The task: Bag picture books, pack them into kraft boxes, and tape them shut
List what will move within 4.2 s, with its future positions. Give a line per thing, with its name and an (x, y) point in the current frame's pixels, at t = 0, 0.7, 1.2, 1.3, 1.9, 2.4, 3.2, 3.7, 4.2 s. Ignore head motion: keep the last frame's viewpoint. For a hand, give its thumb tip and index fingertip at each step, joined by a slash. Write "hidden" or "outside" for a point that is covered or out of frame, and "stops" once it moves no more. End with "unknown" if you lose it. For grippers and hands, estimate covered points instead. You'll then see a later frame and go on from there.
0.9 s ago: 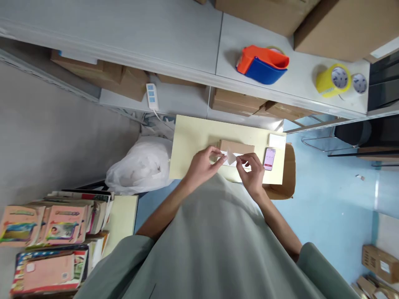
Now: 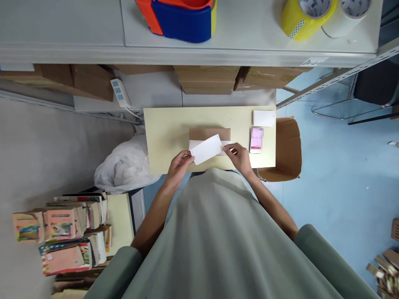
white adhesive label: (206, 149) (210, 150) (211, 140) (211, 140) (211, 140) (211, 139) (208, 138) stops
left hand: (196, 155)/(193, 155) (199, 150)/(195, 152) (201, 138)/(200, 140) (200, 138)/(200, 140) (200, 137)/(200, 139) (199, 137)/(200, 139) (200, 137)/(200, 138) (200, 137)/(199, 137) (200, 142)/(198, 135)
right hand: (223, 147)/(223, 150) (224, 151)/(225, 155) (223, 139)/(224, 146) (222, 139)/(224, 146) (223, 141)/(223, 144) (223, 141)/(224, 142) (211, 133)/(211, 135) (204, 136)/(210, 142) unknown

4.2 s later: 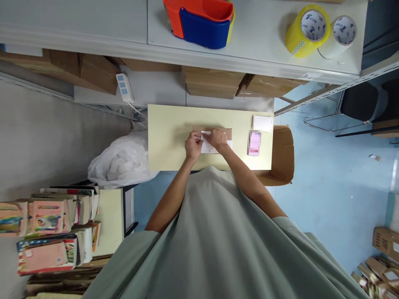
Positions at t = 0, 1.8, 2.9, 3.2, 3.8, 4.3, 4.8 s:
white adhesive label: (207, 136) (232, 168) (285, 199) (307, 191) (303, 173) (284, 159) (283, 140)
small kraft box: (212, 140) (234, 171) (286, 200) (308, 191) (303, 173) (283, 159) (283, 141)
left hand: (202, 141)/(200, 134) (215, 170)/(212, 169) (268, 199)/(265, 193) (292, 189)/(288, 182) (288, 173)/(283, 167) (276, 157)/(277, 153) (279, 140)/(280, 136)

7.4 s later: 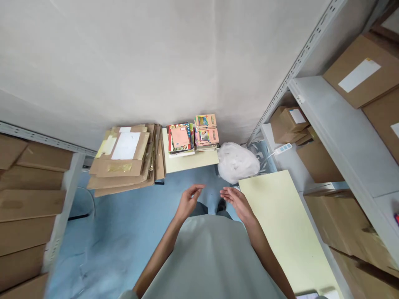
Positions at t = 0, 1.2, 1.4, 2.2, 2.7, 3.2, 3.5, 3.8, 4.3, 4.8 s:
small peach picture book with landscape cover: (205, 120) (204, 115) (203, 114) (291, 198) (336, 257) (361, 261) (360, 271) (359, 274) (357, 263) (344, 262)
left hand: (202, 188)/(206, 188) (208, 121)/(204, 117) (205, 116)/(205, 117) (272, 183)/(263, 181) (301, 227)/(288, 219) (311, 246)/(306, 236) (313, 234)/(299, 226) (315, 239)/(301, 229) (305, 247)/(309, 239) (298, 226)/(295, 217)
right hand: (229, 189)/(223, 189) (212, 144)/(211, 151) (212, 150)/(210, 155) (282, 204)/(275, 205) (311, 248)/(299, 243) (319, 242)/(303, 229) (340, 261)/(316, 240) (336, 260)/(316, 240) (317, 247)/(305, 230) (329, 260)/(313, 245)

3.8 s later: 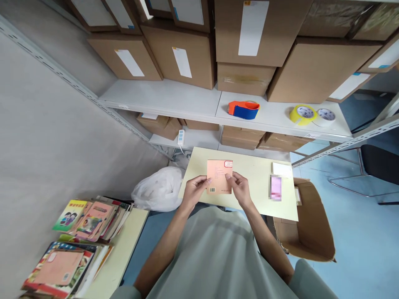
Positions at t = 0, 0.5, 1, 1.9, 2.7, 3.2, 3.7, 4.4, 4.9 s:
small peach picture book with landscape cover: (219, 177) (218, 171) (217, 178) (213, 178) (212, 179) (217, 175) (224, 176) (210, 174) (202, 181)
left hand: (213, 179)/(212, 179) (221, 185)/(221, 178) (207, 183)/(206, 177) (200, 181)/(194, 182) (203, 175)/(199, 183) (201, 172)/(203, 174) (221, 190)/(226, 190) (204, 177)/(200, 171) (199, 182)/(198, 180)
right hand: (227, 175)/(221, 174) (217, 182)/(213, 178) (226, 179)/(225, 178) (223, 180)/(222, 177) (221, 174)/(224, 188) (235, 168)/(222, 180) (216, 180)/(216, 177) (217, 176)/(219, 177) (210, 183)/(209, 184)

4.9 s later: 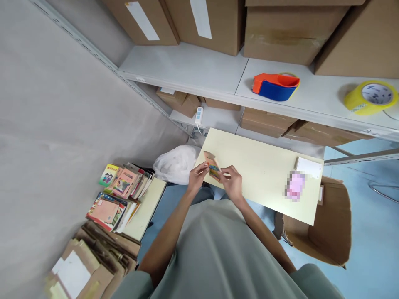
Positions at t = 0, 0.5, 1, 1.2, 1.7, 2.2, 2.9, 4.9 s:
small peach picture book with landscape cover: (213, 165) (219, 163) (214, 145) stops
translucent white plastic bag: hidden hidden hidden (172, 164) (175, 166) (165, 168) (141, 156) (246, 158)
left hand: (209, 167)/(208, 164) (206, 167)/(211, 162) (181, 167)/(183, 163) (173, 172)/(175, 168) (175, 170)/(176, 171) (163, 165)/(166, 164) (138, 145)/(146, 136) unknown
right hand: (219, 171)/(218, 172) (219, 165)/(222, 167) (202, 162)/(207, 161) (192, 167)/(197, 167) (185, 171)/(190, 173) (165, 172)/(171, 164) (141, 152)/(160, 152) (281, 163)/(277, 162)

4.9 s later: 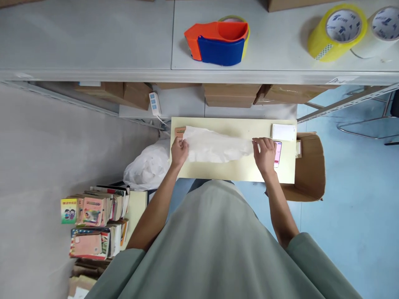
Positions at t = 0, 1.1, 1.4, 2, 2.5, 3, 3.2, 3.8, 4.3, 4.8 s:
translucent white plastic bag: (217, 146) (224, 155) stops
right hand: (254, 142)/(251, 141) (223, 161)/(230, 149) (223, 163)/(230, 150) (226, 160)/(231, 148) (228, 160)/(233, 149) (234, 162)/(237, 151) (246, 158)/(254, 146) (242, 155)/(251, 142) (222, 157)/(229, 144) (189, 158)/(191, 145)

